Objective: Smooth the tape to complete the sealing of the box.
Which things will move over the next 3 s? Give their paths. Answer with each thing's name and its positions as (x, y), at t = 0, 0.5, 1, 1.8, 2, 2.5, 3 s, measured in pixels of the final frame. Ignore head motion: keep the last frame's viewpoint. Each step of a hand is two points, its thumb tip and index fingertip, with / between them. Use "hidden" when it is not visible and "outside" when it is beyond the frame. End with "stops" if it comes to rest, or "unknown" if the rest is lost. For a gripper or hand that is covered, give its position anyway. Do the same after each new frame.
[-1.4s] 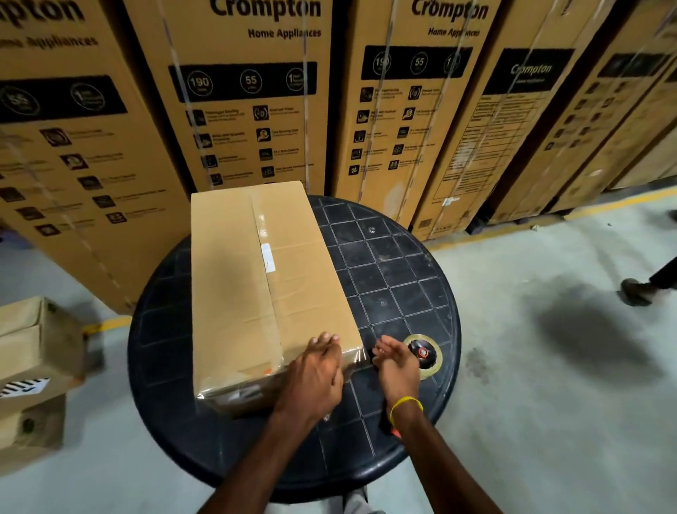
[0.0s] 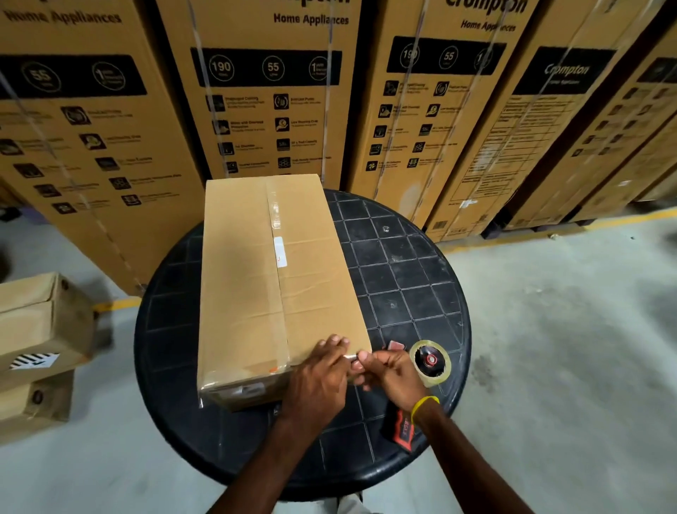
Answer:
left hand: (336, 373)/(346, 362) (352, 373)/(339, 354) (272, 370)/(268, 359) (223, 387)/(219, 401) (217, 387)/(186, 395) (215, 383)/(202, 389) (215, 387)/(204, 395)
right hand: (358, 351)/(353, 370) (361, 359)/(357, 333) (316, 371)/(315, 337) (321, 369)/(313, 334) (301, 372)/(311, 339) (245, 379)/(239, 365) (356, 357)/(348, 343)

